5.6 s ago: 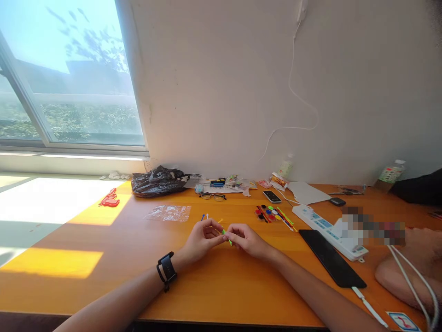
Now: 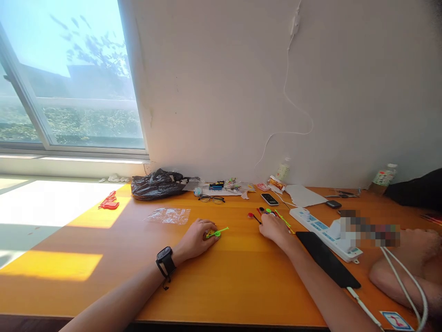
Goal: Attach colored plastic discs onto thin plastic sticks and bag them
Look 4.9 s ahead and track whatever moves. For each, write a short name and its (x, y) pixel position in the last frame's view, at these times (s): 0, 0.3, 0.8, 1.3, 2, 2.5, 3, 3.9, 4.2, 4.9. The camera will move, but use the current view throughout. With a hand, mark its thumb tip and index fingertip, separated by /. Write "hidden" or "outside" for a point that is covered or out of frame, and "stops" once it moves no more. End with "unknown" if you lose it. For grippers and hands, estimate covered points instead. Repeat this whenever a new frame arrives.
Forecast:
green disc on green stick: (217, 233) (214, 230) (213, 228) (209, 224) stops
yellow disc on yellow stick: (210, 235) (208, 233) (206, 230) (204, 224) stops
black plastic stick: (258, 219) (257, 222) (247, 227) (231, 235) (229, 233) hidden hidden (232, 231) stops
left hand: (220, 235)/(217, 236) (217, 231)/(213, 231) (215, 231)/(214, 226) (230, 264)/(240, 240) (224, 249)/(229, 239) (223, 245)/(226, 245) stops
right hand: (263, 226)/(262, 224) (257, 227)/(261, 227) (251, 232)/(252, 236) (236, 242)/(236, 245) (229, 240)/(235, 245) (232, 242)/(227, 244) (226, 246)/(224, 248) (228, 250)/(226, 251) stops

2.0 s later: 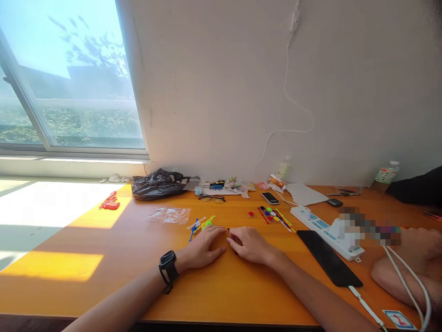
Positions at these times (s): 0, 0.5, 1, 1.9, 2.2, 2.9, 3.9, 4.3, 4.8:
left hand: (225, 249)/(230, 238) (223, 245)/(226, 244) stops
right hand: (230, 240)/(236, 245) (233, 242)/(228, 244) (227, 245)/(225, 248) (229, 250)/(227, 251) stops

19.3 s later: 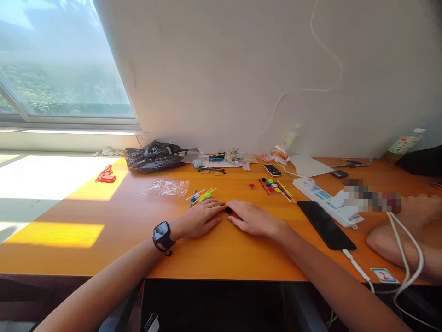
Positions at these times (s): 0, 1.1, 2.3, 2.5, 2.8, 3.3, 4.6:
right hand: (230, 216)/(229, 215) (230, 217)/(228, 214) (230, 217)/(229, 215) (229, 217)/(228, 215) (229, 217)/(228, 214) (229, 215)/(229, 214) (233, 206)/(233, 208)

